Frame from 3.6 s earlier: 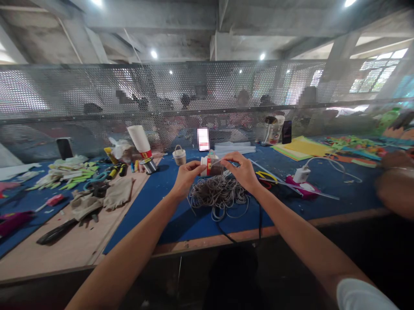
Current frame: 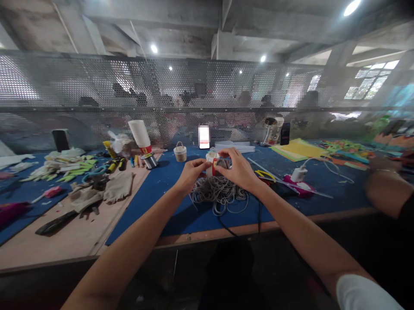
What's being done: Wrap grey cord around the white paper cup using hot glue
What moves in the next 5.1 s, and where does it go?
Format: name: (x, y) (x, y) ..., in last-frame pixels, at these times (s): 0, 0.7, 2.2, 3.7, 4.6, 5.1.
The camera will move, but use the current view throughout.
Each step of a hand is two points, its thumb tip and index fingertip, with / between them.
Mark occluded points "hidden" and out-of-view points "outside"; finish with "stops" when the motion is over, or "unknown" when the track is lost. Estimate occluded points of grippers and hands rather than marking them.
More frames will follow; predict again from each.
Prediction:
white and red paper cup wrapped in cord: (214, 164) (214, 163) (215, 161) (207, 159) stops
blue hot glue gun: hidden hidden (249, 177) (233, 160) (227, 165) (227, 165)
left hand: (213, 163)/(213, 166) (212, 163)/(213, 165) (211, 160)/(210, 163) (204, 158)/(204, 159) stops
right hand: (219, 166)/(219, 155) (226, 162)/(225, 161) (246, 179)/(256, 188) (228, 166)/(230, 173) (224, 171)/(225, 169) (224, 171)/(226, 169)

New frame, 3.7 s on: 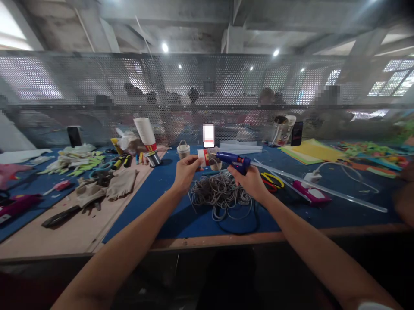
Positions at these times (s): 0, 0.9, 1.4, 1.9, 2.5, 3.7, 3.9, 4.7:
blue hot glue gun: (235, 162) (229, 166) (229, 166) (230, 167) (229, 167) (229, 168) (230, 168) (232, 165)

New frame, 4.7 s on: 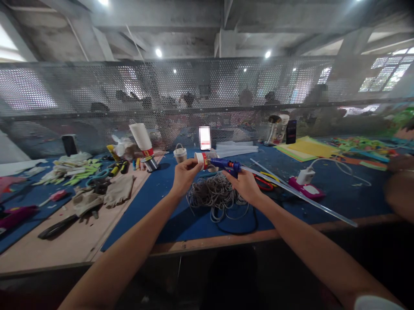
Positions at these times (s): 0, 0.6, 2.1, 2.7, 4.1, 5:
white and red paper cup wrapped in cord: (206, 161) (207, 161) (206, 161) (208, 162) (212, 166) (214, 167)
blue hot glue gun: (227, 166) (230, 164) hidden (248, 185) hidden hidden
left hand: (203, 164)/(204, 164) (206, 166)/(206, 166) (202, 163)/(202, 164) (203, 163)/(203, 163) (209, 168)/(210, 168) (210, 169)/(210, 170)

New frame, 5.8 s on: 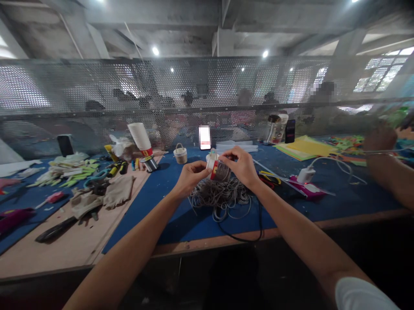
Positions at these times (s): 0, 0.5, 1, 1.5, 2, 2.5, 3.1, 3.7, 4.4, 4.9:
left hand: (213, 170)/(213, 171) (213, 171)/(213, 171) (215, 172)/(215, 173) (210, 167)/(211, 165) (211, 166)/(210, 167) (214, 168)/(213, 169) (217, 173)/(215, 174) (217, 174)/(216, 174) (209, 165)/(209, 166) (206, 163)/(207, 162)
right hand: (221, 157)/(222, 158) (220, 159)/(222, 160) (220, 161)/(221, 164) (220, 165)/(219, 156) (226, 157)/(224, 157) (226, 156)/(224, 157) (228, 153)/(228, 154) (223, 162)/(224, 163) (228, 156)/(223, 160) (227, 179)/(220, 185)

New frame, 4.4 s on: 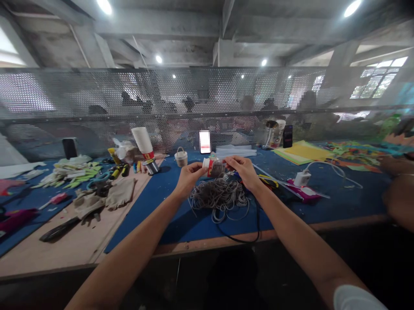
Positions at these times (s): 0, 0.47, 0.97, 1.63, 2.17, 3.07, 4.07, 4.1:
blue hot glue gun: hidden (257, 183) (257, 183) (248, 181) (248, 178) (249, 156) (227, 170) (227, 170)
right hand: (227, 159)/(222, 163) (225, 181)/(219, 186) (232, 185)/(228, 184) (252, 180)/(255, 185) (248, 178)/(254, 186) (249, 162)/(245, 165) (224, 176)/(225, 176) (224, 176)/(225, 176)

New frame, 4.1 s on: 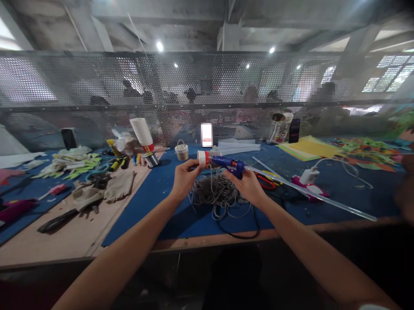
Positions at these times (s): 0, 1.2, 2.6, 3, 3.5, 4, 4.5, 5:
blue hot glue gun: (230, 165) (230, 166) (229, 169) (229, 169) (232, 165) (241, 164) (256, 169) (255, 174)
right hand: (226, 172)/(227, 172) (227, 173)/(226, 172) (224, 175)/(226, 175) (225, 176)/(230, 177) (227, 172)/(229, 175) (236, 168)/(238, 177) (252, 168)/(250, 177) (253, 172)/(264, 187)

